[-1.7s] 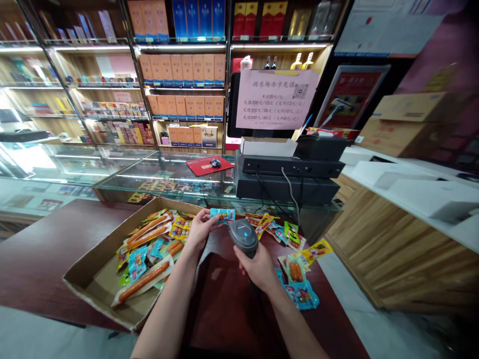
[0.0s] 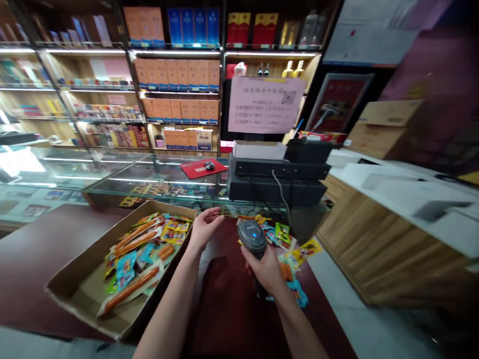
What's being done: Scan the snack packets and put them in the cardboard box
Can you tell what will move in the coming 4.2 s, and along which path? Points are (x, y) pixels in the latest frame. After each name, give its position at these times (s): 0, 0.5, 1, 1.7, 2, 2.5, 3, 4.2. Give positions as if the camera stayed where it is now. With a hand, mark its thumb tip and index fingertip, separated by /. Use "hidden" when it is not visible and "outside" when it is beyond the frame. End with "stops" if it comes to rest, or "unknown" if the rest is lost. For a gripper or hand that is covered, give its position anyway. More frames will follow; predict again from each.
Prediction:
gray handheld barcode scanner: (253, 241) (303, 253) (299, 255) (255, 242) (236, 236) (239, 235) (226, 236) (289, 245)
long yellow snack packet: (255, 227) (255, 227) (246, 233) (210, 206) (206, 207) (208, 207) (173, 207) hidden
left hand: (224, 216)/(220, 209) (261, 224)/(256, 218) (248, 235)/(248, 228) (207, 203)/(203, 205) (201, 206)/(196, 208) (202, 207)/(197, 208) (168, 207)/(165, 208) (243, 213)/(238, 212)
right hand: (241, 246)/(245, 249) (291, 254)/(291, 263) (288, 256)/(289, 263) unknown

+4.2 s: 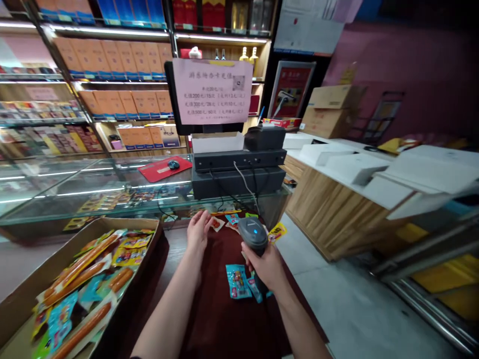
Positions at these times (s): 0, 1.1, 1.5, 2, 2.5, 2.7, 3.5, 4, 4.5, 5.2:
gray handheld barcode scanner: (254, 238) (229, 244) (217, 248) (210, 252) (206, 251) (207, 251) (164, 261) (207, 251) (223, 258) (246, 269)
small yellow packet of red sausages: (216, 223) (192, 228) (189, 228) (189, 224) (187, 226) (188, 226) (108, 288) outside stops
blue snack packet: (238, 281) (238, 281) (238, 281) (238, 281) (238, 281) (238, 281) (238, 281) (238, 281) (238, 281) (208, 263)
left hand: (208, 212)/(203, 212) (193, 228)/(190, 226) (189, 230)/(184, 226) (183, 227)/(182, 225) (181, 231)/(176, 226) (182, 231)/(177, 226) (43, 258)/(40, 255) (176, 239)/(174, 235) (241, 255)/(241, 247) (204, 261)/(199, 255)
right hand: (242, 243)/(246, 251) (219, 251)/(225, 254) (206, 257)/(213, 258) (200, 263)/(207, 262) (195, 262)/(202, 261) (196, 263)/(203, 261) (150, 275)/(163, 272) (195, 261)/(202, 255) unknown

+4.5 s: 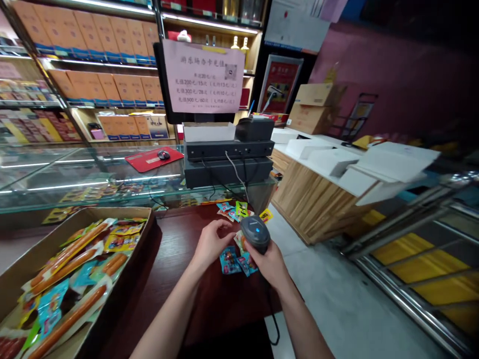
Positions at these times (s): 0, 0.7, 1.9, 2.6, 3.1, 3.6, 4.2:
gray handheld barcode scanner: (216, 238) (237, 246) (204, 227) (152, 239) (185, 233) (257, 241) (256, 243)
blue snack packet: (229, 261) (201, 246) (184, 205) (67, 225) (41, 282) stops
blue packet of red sausages: (248, 264) (248, 264) (248, 264) (248, 264) (248, 264) (248, 264) (226, 246)
left hand: (232, 235)/(233, 229) (198, 244)/(193, 239) (177, 206)/(170, 205) (44, 231)/(37, 231) (163, 223)/(157, 218) (236, 235)/(232, 229) (225, 258)/(226, 242)

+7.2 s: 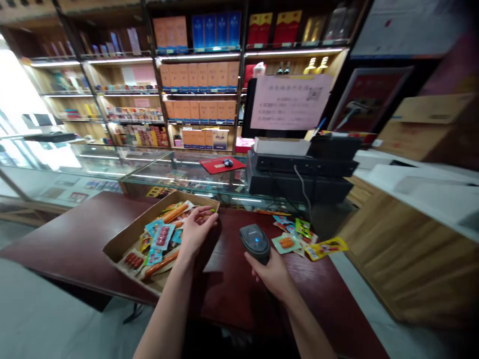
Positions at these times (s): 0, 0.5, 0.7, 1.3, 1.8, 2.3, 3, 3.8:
gray handheld barcode scanner: (256, 246) (327, 270) (342, 278) (280, 253) (246, 248) (248, 247) (232, 243) (308, 257)
green packet of orange sausages: (286, 243) (288, 244) (295, 247) (239, 222) (224, 218) (227, 219) (205, 225) (179, 233)
left hand: (218, 214)/(212, 209) (293, 247)/(292, 234) (296, 256)/(294, 240) (245, 221)/(239, 216) (224, 217)/(219, 215) (227, 218)/(222, 215) (164, 210)/(159, 206) (275, 228)/(270, 220)
right hand: (247, 252)/(252, 253) (315, 272)/(318, 276) (328, 277)/(329, 279) (273, 259)/(274, 256) (238, 256)/(239, 251) (239, 257)/(241, 252) (222, 252)/(228, 252) (297, 261)/(300, 263)

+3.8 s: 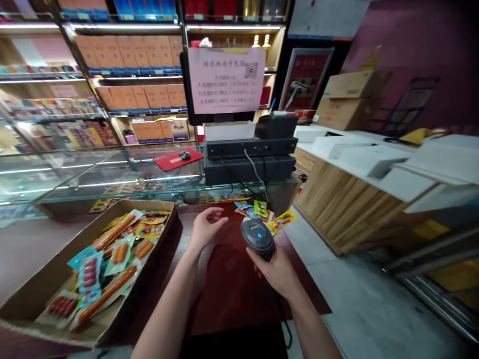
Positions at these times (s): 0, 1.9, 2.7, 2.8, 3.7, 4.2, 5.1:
gray handheld barcode scanner: (258, 241) hidden (206, 204) (204, 205) (200, 217) (279, 225) (250, 212)
long yellow snack packet: (282, 221) (282, 221) (282, 221) (282, 221) (282, 221) (282, 221) (222, 192)
left hand: (228, 219)/(224, 211) (177, 188)/(177, 186) (178, 185)/(176, 184) (173, 186)/(172, 185) (144, 198)/(142, 194) (263, 219)/(266, 216) (223, 198)/(221, 194)

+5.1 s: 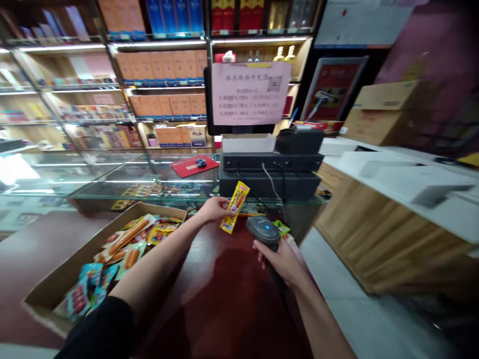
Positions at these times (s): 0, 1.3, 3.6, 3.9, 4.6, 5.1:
gray handheld barcode scanner: (264, 235) (210, 237) (238, 218) (223, 210) (192, 245) (170, 253)
long yellow snack packet: (235, 206) (186, 198) hidden hidden hidden hidden
lime green snack packet: (281, 227) (281, 227) hidden (212, 243) (152, 237) (134, 234)
clear-backed packet of red sausages: (279, 242) (279, 242) hidden (223, 252) stops
left hand: (236, 214)/(234, 209) (188, 203)/(186, 198) unknown
right hand: (253, 240)/(257, 244) (203, 248)/(208, 249) (228, 232)/(232, 230) (213, 221)/(217, 227) (181, 262)/(195, 263) (155, 272)/(169, 269)

